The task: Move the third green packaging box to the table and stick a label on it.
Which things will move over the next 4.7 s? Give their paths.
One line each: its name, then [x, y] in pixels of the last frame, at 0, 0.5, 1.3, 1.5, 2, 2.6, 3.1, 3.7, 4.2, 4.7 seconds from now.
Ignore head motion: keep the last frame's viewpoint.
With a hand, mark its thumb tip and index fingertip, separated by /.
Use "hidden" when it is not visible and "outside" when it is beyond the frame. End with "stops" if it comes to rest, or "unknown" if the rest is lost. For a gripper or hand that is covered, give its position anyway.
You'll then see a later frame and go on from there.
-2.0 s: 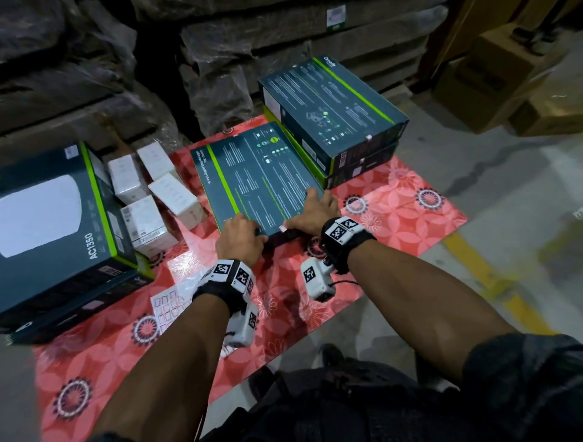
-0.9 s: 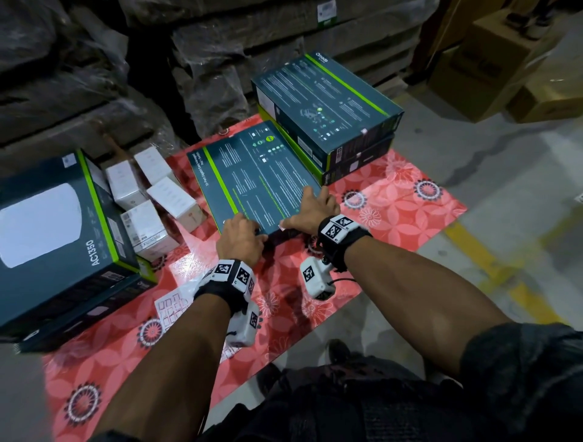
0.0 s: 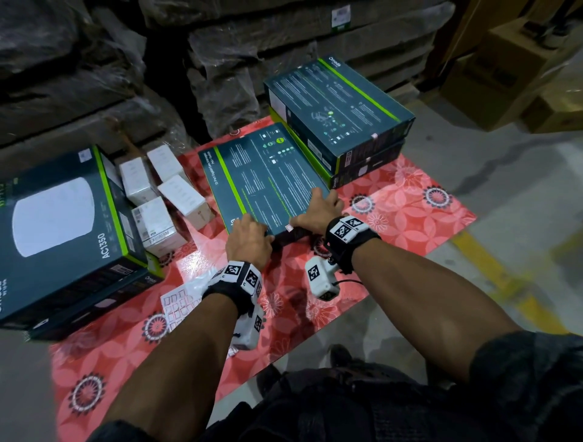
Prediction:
left hand: [272, 233]/[266, 232] [272, 234]/[266, 236] [271, 232]/[268, 231] [270, 232]/[266, 238] [271, 233]/[265, 235] [270, 234]/[246, 219] [269, 236]/[241, 219] stops

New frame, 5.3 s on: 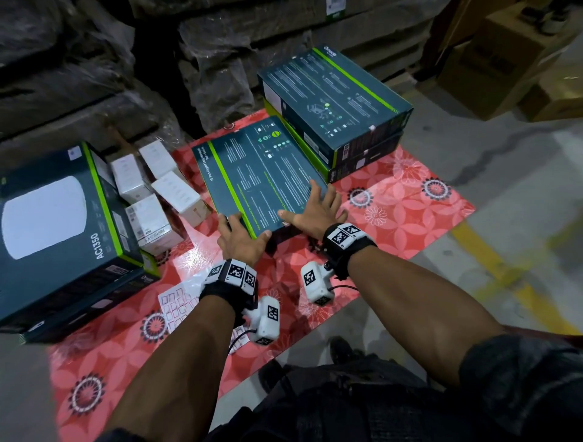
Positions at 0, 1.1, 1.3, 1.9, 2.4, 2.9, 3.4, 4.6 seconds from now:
dark green network switch box: [261, 176] [261, 176] [261, 176] [261, 176] [260, 180] [269, 214] [269, 211] [259, 159]
left hand: [268, 231]/[238, 216] [268, 231]/[239, 215] [268, 232]/[239, 215] [268, 231]/[239, 215] [269, 232]/[223, 218] [256, 256]/[222, 263] [242, 234]/[231, 245] [232, 171]/[204, 170]
right hand: [281, 214]/[313, 182] [284, 227]/[310, 188] [285, 224]/[310, 189] [281, 215]/[311, 185] [294, 194]/[330, 178] [324, 238]/[343, 220] [299, 213]/[305, 214] [282, 155]/[308, 149]

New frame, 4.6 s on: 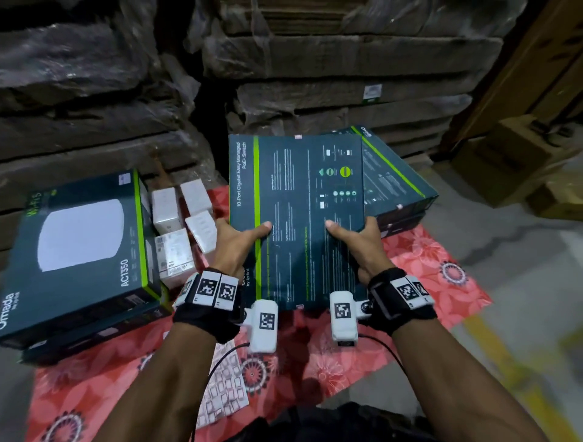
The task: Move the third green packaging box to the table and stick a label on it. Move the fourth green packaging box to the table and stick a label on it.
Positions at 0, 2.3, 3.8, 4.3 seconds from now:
dark green network switch box: [297, 220] [354, 166] [381, 153] [381, 153]
dark green Wi-Fi 5 box: [81, 245] [81, 245] [108, 243] [115, 242]
left hand: [270, 226]/[242, 219] [337, 158]/[324, 163] [61, 257]/[10, 258] [60, 237]/[35, 263]
right hand: [322, 222]/[342, 218] [378, 128]/[383, 125] [137, 233]/[167, 222] [97, 230]/[154, 220]

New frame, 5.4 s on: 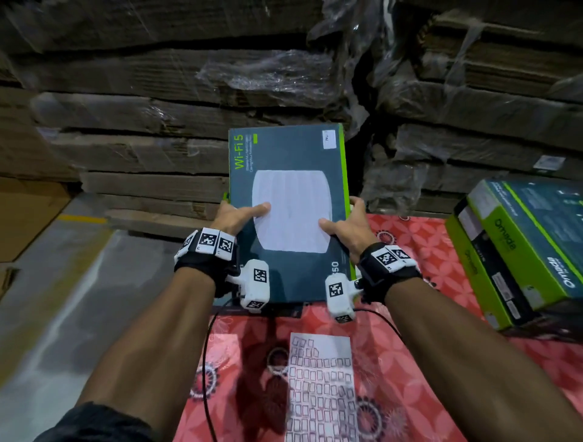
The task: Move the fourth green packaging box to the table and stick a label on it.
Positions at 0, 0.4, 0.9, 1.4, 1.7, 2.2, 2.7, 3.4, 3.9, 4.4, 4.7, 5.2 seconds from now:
dark green Wi-Fi 5 box: [290, 212] [369, 221] [467, 260] [495, 258] [501, 263] [491, 266] [443, 293] [430, 298] [448, 289] [458, 270] [457, 267] [444, 279]
left hand: [271, 205]/[250, 204] [348, 222]/[334, 206] [460, 213]/[429, 206] [426, 197]/[451, 205] [441, 197]/[456, 208] [440, 217]/[460, 246] [414, 291]/[397, 284] [421, 367]/[387, 315] [438, 326]/[400, 290] [459, 259]/[417, 244] [461, 250]/[416, 237] [443, 306]/[406, 280]
right hand: [316, 223]/[341, 204] [407, 249]/[441, 205] [495, 269]/[513, 248] [535, 300]/[531, 260] outside/[569, 269] [552, 289]/[560, 271] [493, 349]/[502, 328] [452, 368]/[477, 330] [479, 329]/[506, 308] [515, 277]/[537, 265] [519, 270]/[539, 260] [485, 317]/[505, 301]

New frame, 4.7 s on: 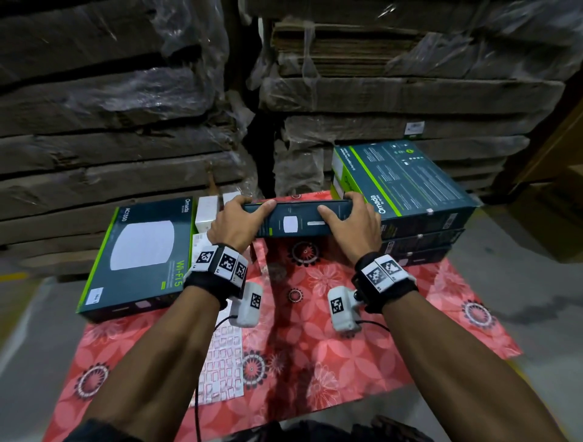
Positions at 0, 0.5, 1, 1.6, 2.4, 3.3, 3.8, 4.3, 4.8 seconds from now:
dark green Wi-Fi 5 box: [297, 218] [299, 232] [300, 251] [300, 253] [302, 249] stops
small white and red label sticker: hidden hidden hidden hidden hidden hidden [197, 328] [206, 295] hidden
left hand: [273, 200]/[252, 200] [285, 252]/[264, 240] [288, 302]/[269, 279] [277, 310]/[259, 286] [203, 343]/[204, 321] [189, 349]/[192, 326] [188, 349]/[190, 333] [191, 340]/[192, 324] [241, 309]/[246, 293]
right hand: [322, 205]/[345, 196] [323, 252]/[342, 237] [326, 290]/[340, 277] [318, 289]/[324, 272] [233, 318]/[228, 313] [197, 327]/[199, 328] [203, 331]/[201, 334] [210, 292]/[207, 296] [303, 301]/[307, 281]

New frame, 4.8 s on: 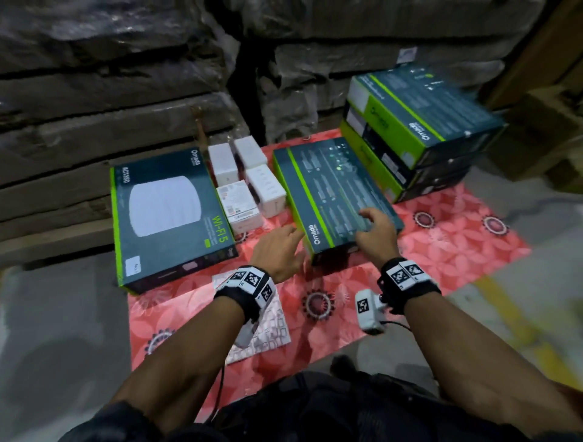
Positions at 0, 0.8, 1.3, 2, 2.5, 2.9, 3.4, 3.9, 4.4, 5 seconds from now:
small white and red label sticker: hidden hidden [380, 228] [369, 230] [369, 231] [366, 231] stops
left hand: [303, 252]/[300, 236] [344, 241]/[336, 214] [344, 240]/[341, 228] [345, 243]/[358, 220] [344, 243]/[363, 223] [344, 244]/[362, 224] [344, 243]/[363, 223] [345, 242]/[360, 223] [342, 242]/[360, 221] [342, 240]/[344, 219]
right hand: [358, 235]/[356, 217] [369, 232]/[378, 204] [376, 241]/[374, 223] [364, 252]/[363, 232] [364, 251]/[365, 233] [365, 249]/[360, 230] [363, 233]/[363, 234] [361, 232]/[364, 235] [362, 236]/[363, 235] [360, 225]/[361, 241]

